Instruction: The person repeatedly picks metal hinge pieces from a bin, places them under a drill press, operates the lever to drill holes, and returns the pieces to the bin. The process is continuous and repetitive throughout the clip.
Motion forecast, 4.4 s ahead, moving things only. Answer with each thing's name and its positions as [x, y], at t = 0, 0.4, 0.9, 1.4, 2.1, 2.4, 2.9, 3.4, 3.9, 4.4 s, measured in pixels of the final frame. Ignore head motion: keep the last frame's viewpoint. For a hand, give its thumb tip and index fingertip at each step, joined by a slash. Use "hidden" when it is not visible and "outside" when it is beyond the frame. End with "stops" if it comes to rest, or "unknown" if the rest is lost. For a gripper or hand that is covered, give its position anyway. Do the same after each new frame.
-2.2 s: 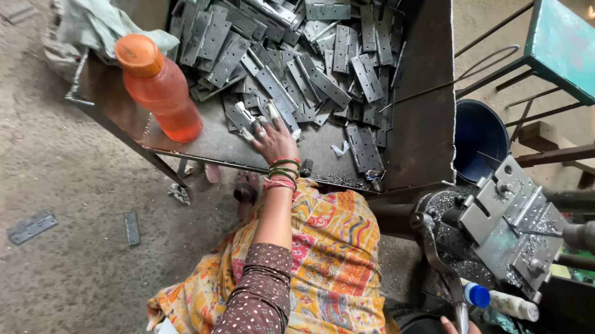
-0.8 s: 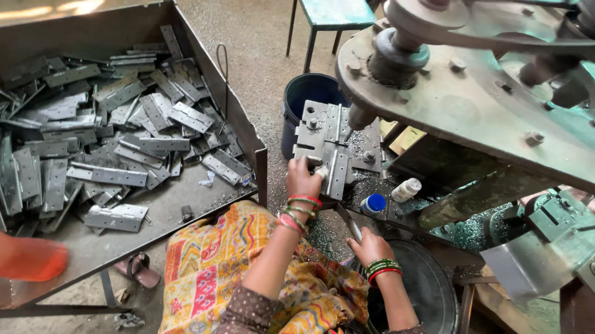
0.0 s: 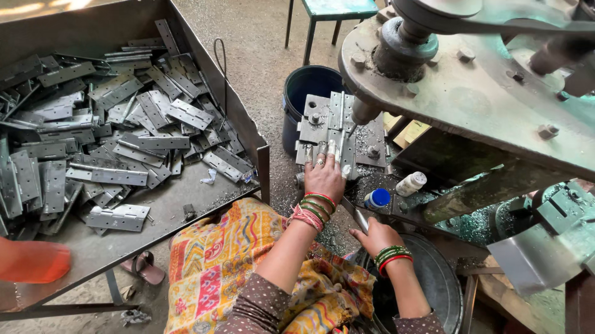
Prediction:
metal drill press lever: [358, 217] [351, 230] [354, 228] [359, 218] [358, 224] [352, 234] [351, 231] [357, 221] stops
steel hinge: [340, 153] [339, 150] [340, 138] [341, 138] [340, 137] [340, 138] [342, 124] [341, 119] [341, 125] [354, 181]
left hand: [339, 173]/[333, 163] [338, 172]/[332, 162] [339, 159]/[335, 151] [341, 163]/[335, 162] [340, 165]/[335, 161] [337, 165]/[332, 159] [341, 155]/[338, 148] [337, 144]/[335, 141] [336, 156]/[332, 157] [356, 185]/[349, 179]
right hand: [351, 232]/[371, 233] [346, 245]/[360, 243] [350, 239]/[364, 244] [353, 232]/[372, 232] [352, 236]/[369, 235] [349, 246]/[360, 246] [348, 243]/[362, 244] [354, 236]/[369, 238] [354, 231]/[371, 234] [349, 232]/[368, 234]

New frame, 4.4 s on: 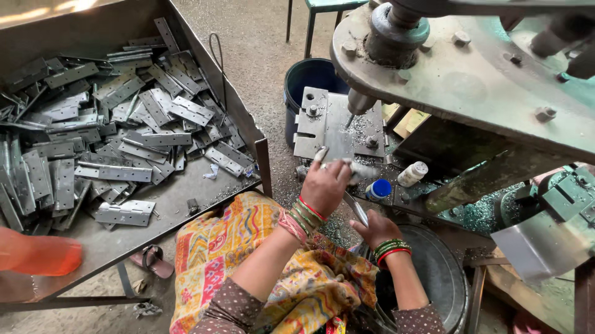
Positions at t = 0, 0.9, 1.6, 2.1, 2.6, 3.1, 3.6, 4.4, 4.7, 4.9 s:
metal drill press lever: [358, 211] [357, 211] [360, 205] [355, 223] [355, 222] [359, 219] [359, 222] [391, 187] [394, 187] [388, 187]
steel hinge: [351, 170] [339, 142] [339, 138] [338, 130] [342, 118] [340, 110] [340, 104] stops
steel hinge: [125, 212] [125, 212] [125, 212] [125, 212] [125, 212] [125, 212] [125, 212] [122, 200] [108, 208] [102, 208]
left hand: [354, 174]/[346, 168] [344, 169]/[335, 157] [337, 162]/[333, 156] [336, 159]/[333, 152] [340, 148]/[338, 145] [340, 141]/[336, 139] [330, 153]/[332, 146] [155, 203]/[130, 204] [138, 219]/[118, 218] [126, 222]/[121, 218]
right hand: [351, 222]/[370, 224] [353, 223]/[371, 224] [356, 223]/[374, 220] [349, 236]/[364, 233] [350, 237]/[362, 238] [353, 230]/[369, 234] [354, 236]/[367, 235] [396, 214]/[409, 207] [400, 215]/[412, 210] [393, 214]/[408, 207]

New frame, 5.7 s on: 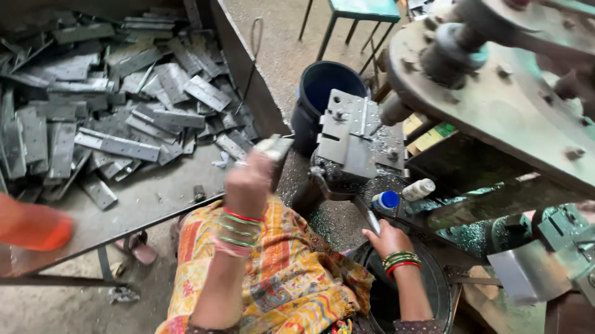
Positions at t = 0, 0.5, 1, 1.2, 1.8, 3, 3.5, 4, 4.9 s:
metal drill press lever: [368, 215] [365, 218] [358, 229] [357, 231] [358, 230] [362, 227] [369, 213] [370, 213] [374, 221]
steel hinge: [271, 153] [368, 155] [366, 152] [365, 152] [364, 138] [368, 117] [369, 118] [369, 117] [371, 168]
left hand: [263, 163]/[264, 159] [358, 176]/[359, 162] [353, 177]/[349, 173] [352, 177]/[350, 173] [355, 166]/[351, 155] [355, 140]/[354, 133] [354, 157]/[352, 149] [357, 147]/[350, 139] [348, 166]/[347, 159]
right hand: [364, 230]/[380, 231] [359, 233]/[377, 232] [355, 242]/[367, 239] [352, 245]/[364, 243] [354, 243]/[366, 243] [357, 240]/[367, 244] [373, 219]/[383, 216] [379, 217]/[385, 216] [388, 212]/[396, 210]

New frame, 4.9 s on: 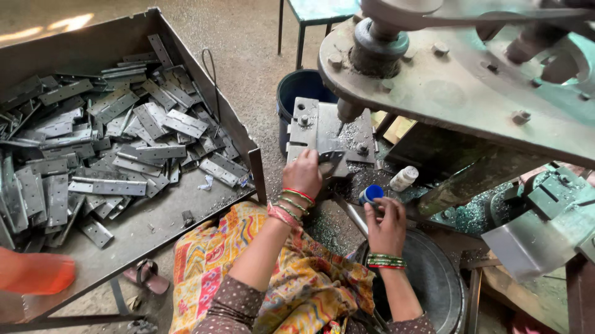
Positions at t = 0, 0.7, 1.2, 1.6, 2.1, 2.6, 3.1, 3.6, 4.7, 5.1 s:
metal drill press lever: [354, 215] [353, 214] [350, 216] [348, 228] [350, 228] [355, 216] [352, 219] [351, 229] [382, 198] [377, 198]
steel hinge: [329, 165] [316, 153] [331, 150] [330, 147] [330, 139] [332, 128] [332, 126] [331, 118] stops
steel hinge: [117, 186] [117, 186] [117, 186] [117, 186] [117, 186] [117, 186] [117, 186] [117, 186] [124, 176] [119, 164]
left hand: [317, 166]/[314, 160] [323, 170]/[304, 154] [335, 169]/[327, 158] [330, 171]/[323, 161] [330, 162]/[326, 158] [333, 155]/[330, 152] [331, 156]/[328, 151] [331, 149]/[329, 145] [135, 177]/[134, 173] [135, 169]/[135, 165]
right hand: [366, 205]/[375, 201] [363, 208]/[371, 205] [349, 225]/[365, 217] [344, 243]/[358, 238] [348, 242]/[359, 240] [351, 232]/[367, 228] [349, 235]/[365, 232] [348, 243]/[359, 243] [387, 223]/[398, 218] [381, 224]/[394, 220]

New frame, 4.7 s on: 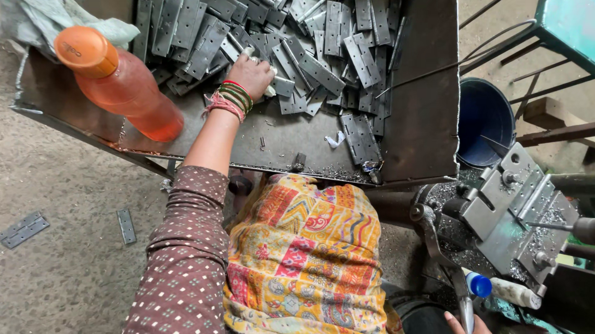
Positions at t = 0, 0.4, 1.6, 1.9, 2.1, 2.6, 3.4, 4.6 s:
metal drill press lever: [457, 282] [457, 283] [440, 294] [439, 293] [436, 291] [414, 288] [426, 289] [422, 290]
steel hinge: [271, 82] [279, 67] [532, 274] [524, 285] [531, 269] [529, 265] [534, 246] [558, 230]
left hand: [268, 80]/[269, 74] [276, 73]/[278, 68] [477, 234]/[480, 218] [462, 281]/[459, 253] [471, 253]/[470, 235] [462, 247]/[460, 236] [470, 241]/[468, 232] [492, 222]/[484, 211]
right hand: [443, 308]/[455, 311] [443, 310]/[455, 314] [426, 306]/[440, 314] [418, 303]/[437, 313] [421, 303]/[437, 311] [399, 300]/[410, 305] [412, 301]/[425, 309] [409, 303]/[418, 314]

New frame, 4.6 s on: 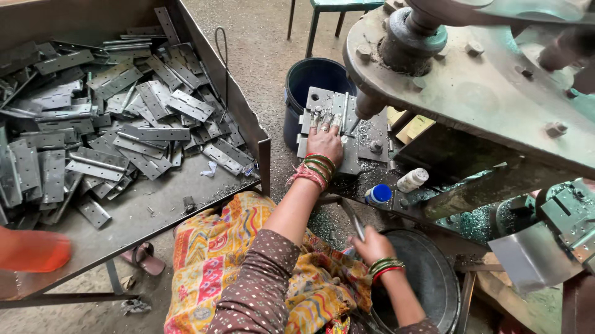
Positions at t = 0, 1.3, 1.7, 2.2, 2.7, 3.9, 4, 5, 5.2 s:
metal drill press lever: [354, 221] [354, 211] [356, 214] [349, 226] [349, 225] [356, 217] [350, 226] [374, 198] [376, 198]
steel hinge: [343, 113] [333, 148] [339, 154] [340, 146] [342, 133] [344, 113] [345, 111] [363, 107] [363, 107]
left hand: [339, 138]/[336, 135] [335, 153]/[334, 139] [346, 176]/[336, 160] [345, 166]/[336, 155] [340, 154]/[336, 145] [340, 145]/[337, 144] [340, 144]/[337, 143] [151, 178]/[114, 149] [152, 180]/[130, 156]
right hand: [350, 236]/[366, 240] [348, 226]/[366, 229] [348, 226]/[367, 228] [346, 242]/[356, 241] [347, 238]/[358, 239] [353, 232]/[368, 233] [347, 241]/[359, 240] [367, 216]/[382, 217] [367, 218]/[382, 219]

